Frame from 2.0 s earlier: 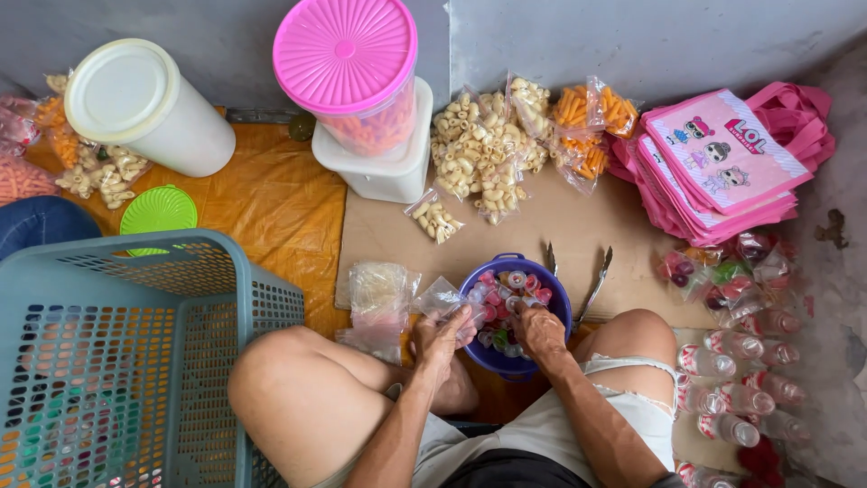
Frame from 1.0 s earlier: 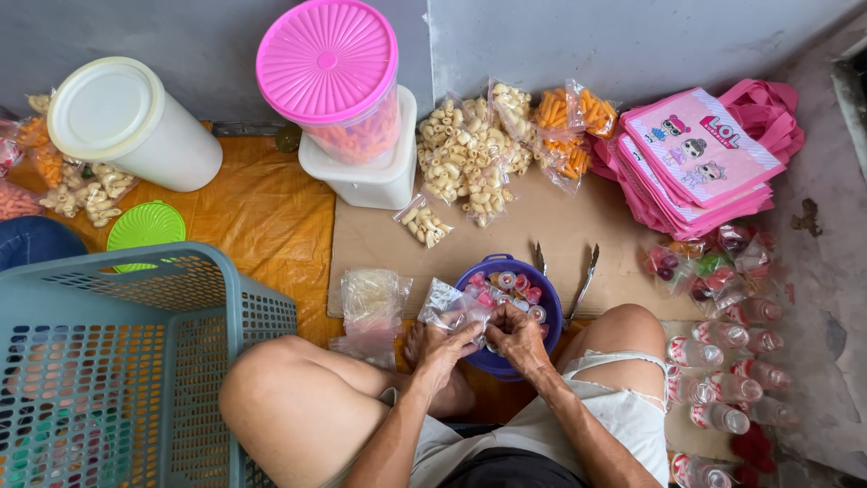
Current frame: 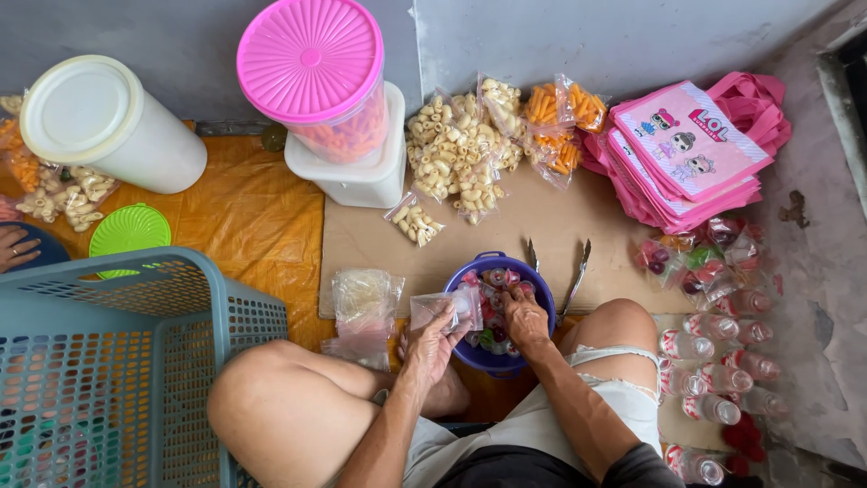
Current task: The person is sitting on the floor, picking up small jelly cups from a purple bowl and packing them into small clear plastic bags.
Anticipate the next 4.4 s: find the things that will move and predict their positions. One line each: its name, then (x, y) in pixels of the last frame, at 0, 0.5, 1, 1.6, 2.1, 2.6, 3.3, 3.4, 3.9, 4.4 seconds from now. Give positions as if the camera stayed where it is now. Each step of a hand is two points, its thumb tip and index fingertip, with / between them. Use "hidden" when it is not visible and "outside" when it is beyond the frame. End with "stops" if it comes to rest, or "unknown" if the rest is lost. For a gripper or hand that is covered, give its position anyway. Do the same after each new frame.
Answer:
whitish jelly cup: hidden hidden hidden hidden hidden hidden hidden hidden (441, 303) (416, 305)
left hand: (451, 307)/(449, 303) (458, 309)/(447, 303) (462, 310)/(447, 299) (465, 309)/(438, 302) (461, 315)/(440, 304) (465, 311)/(446, 299) (469, 319)/(452, 306) (458, 313)/(443, 303) (464, 311)/(448, 295) (440, 304)/(423, 297)
right hand: (511, 312)/(506, 302) (493, 318)/(492, 301) (476, 318)/(473, 316) (467, 330)/(472, 308) (469, 324)/(466, 314) (471, 327)/(460, 323) (462, 344)/(457, 348) (465, 339)/(462, 336) (474, 336)/(460, 323) (486, 339)/(484, 332)

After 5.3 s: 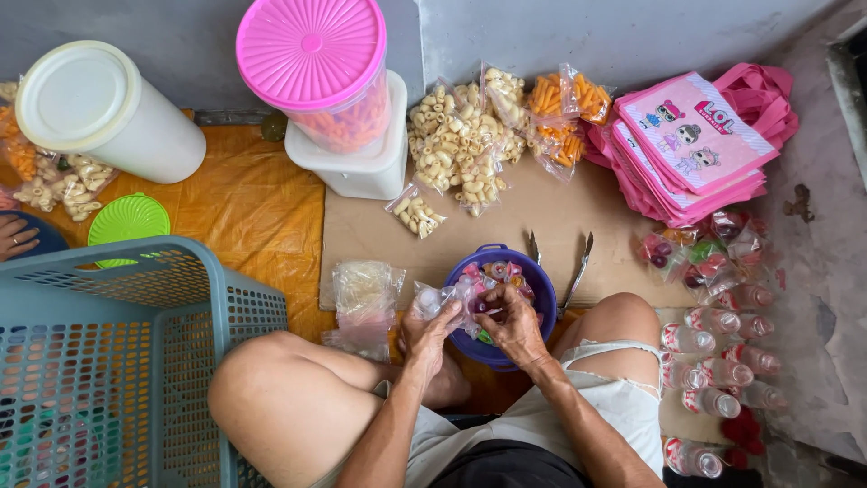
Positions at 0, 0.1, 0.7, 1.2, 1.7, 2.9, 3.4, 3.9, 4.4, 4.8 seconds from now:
purple jelly cup: (496, 310) (481, 310) (446, 293) (442, 290) (443, 294) (447, 295) (436, 293) hidden hidden hidden
red jelly cup: hidden hidden hidden hidden hidden hidden (478, 325) (467, 289) (458, 291) (455, 291)
right hand: (476, 317)/(486, 301) (471, 318)/(482, 309) (477, 340)/(488, 334) (479, 346)/(489, 325) (473, 337)/(472, 330) (472, 318)/(474, 296) (474, 335)/(473, 318) (469, 311)/(474, 305) (470, 309)/(468, 300) (479, 309)/(468, 298)

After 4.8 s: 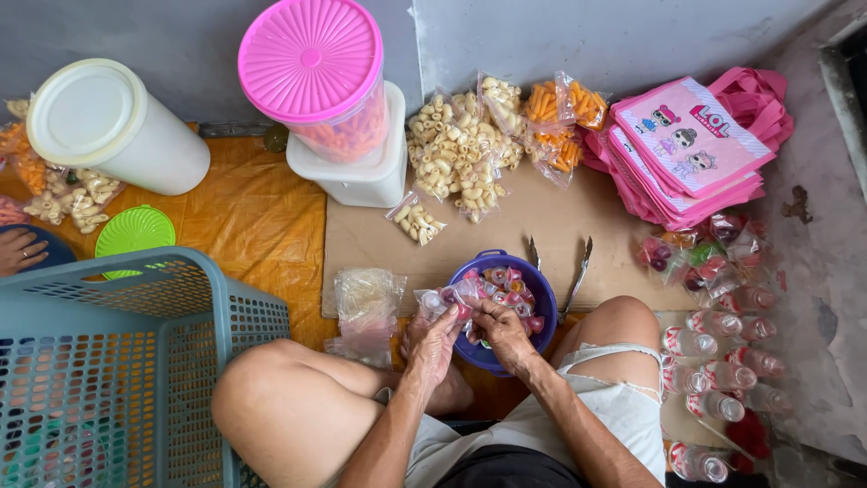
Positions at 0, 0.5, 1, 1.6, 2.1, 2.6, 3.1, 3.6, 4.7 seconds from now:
small clear plastic bag: (450, 301) (469, 312) (476, 319) (471, 319) (475, 325) (475, 328) (475, 330) (476, 322) (479, 323)
red jelly cup: (451, 296) (476, 311) (481, 319) hidden hidden hidden hidden hidden hidden
left hand: (458, 306)/(443, 293) (460, 308)/(456, 307) (465, 310)/(465, 312) (466, 309)/(467, 320) (475, 316)/(472, 327) (485, 320)/(482, 316) (472, 318)/(473, 317) (477, 319)/(476, 318) (468, 305)/(467, 311)
right hand: (475, 313)/(464, 302) (496, 309)/(485, 303) (495, 310)/(498, 299) (492, 311)/(498, 298) (490, 311)/(497, 300) (486, 317)/(493, 305) (494, 314)/(503, 303) (495, 312)/(503, 301) (492, 322)/(494, 314)

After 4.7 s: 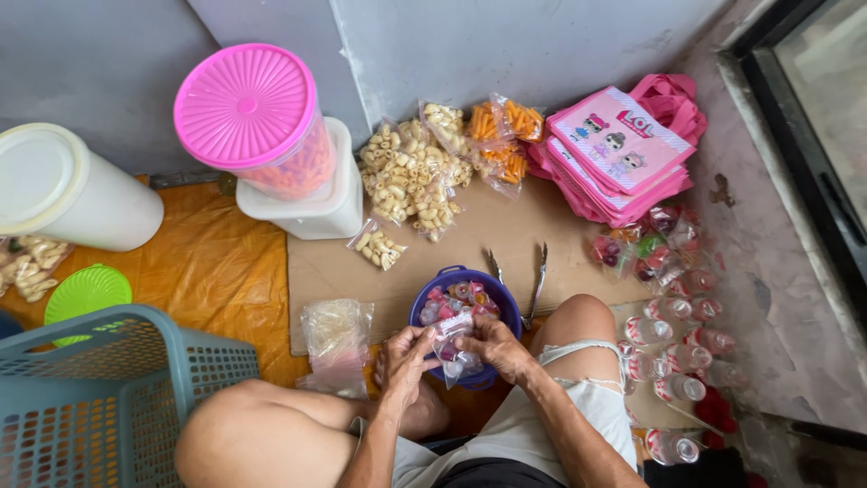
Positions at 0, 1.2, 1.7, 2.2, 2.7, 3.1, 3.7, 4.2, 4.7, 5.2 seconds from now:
small clear plastic bag: (454, 343) (649, 242) stops
small clear plastic bag: hidden hidden hidden (319, 420) (279, 380) (406, 330) (412, 342) (413, 345) (425, 340) (423, 335)
left hand: (432, 328)/(433, 334) (294, 386)/(295, 386) (328, 415)/(304, 416) (287, 420)/(289, 417) (320, 413)/(285, 379) (421, 332)/(418, 343) (420, 338)/(416, 341) (421, 336)/(420, 338) (441, 342)/(434, 334) (420, 332)/(427, 334)
right hand: (457, 342)/(459, 333) (572, 327)/(586, 314) (570, 332)/(582, 319) (555, 334)/(568, 320) (487, 341)/(488, 327) (478, 331)/(470, 315) (441, 351)/(442, 335) stops

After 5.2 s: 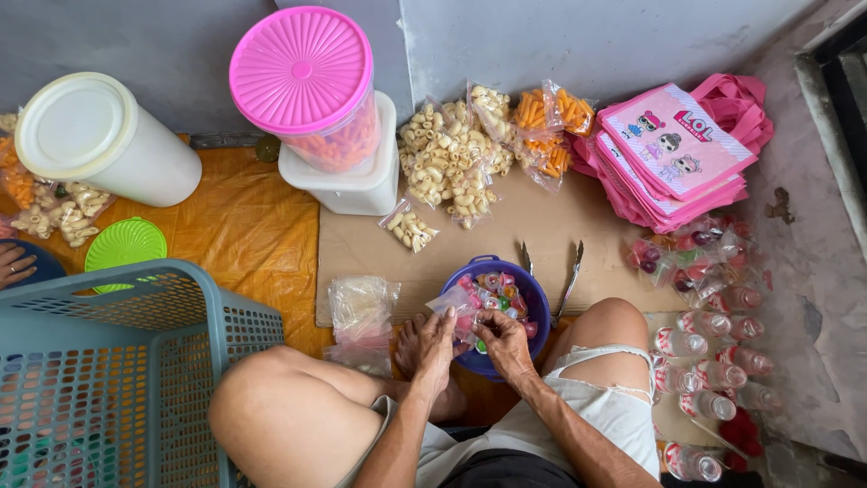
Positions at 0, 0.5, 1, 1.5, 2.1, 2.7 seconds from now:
pink jelly cup: (465, 323) (458, 303) (445, 313) (433, 323) (431, 317) (431, 311)
green jelly cup: (481, 346) (481, 346) (481, 346) (481, 330) (481, 311) (463, 320)
left hand: (454, 307)/(459, 311) (468, 316)/(457, 310) (435, 306)/(426, 304) (434, 309)/(426, 303) (453, 313)/(432, 303) (464, 312)/(435, 304)
right hand: (474, 326)/(473, 318) (476, 322)/(462, 312) (488, 323)/(484, 317) (471, 355)/(489, 341) (479, 322)/(491, 309) (471, 320)/(467, 312)

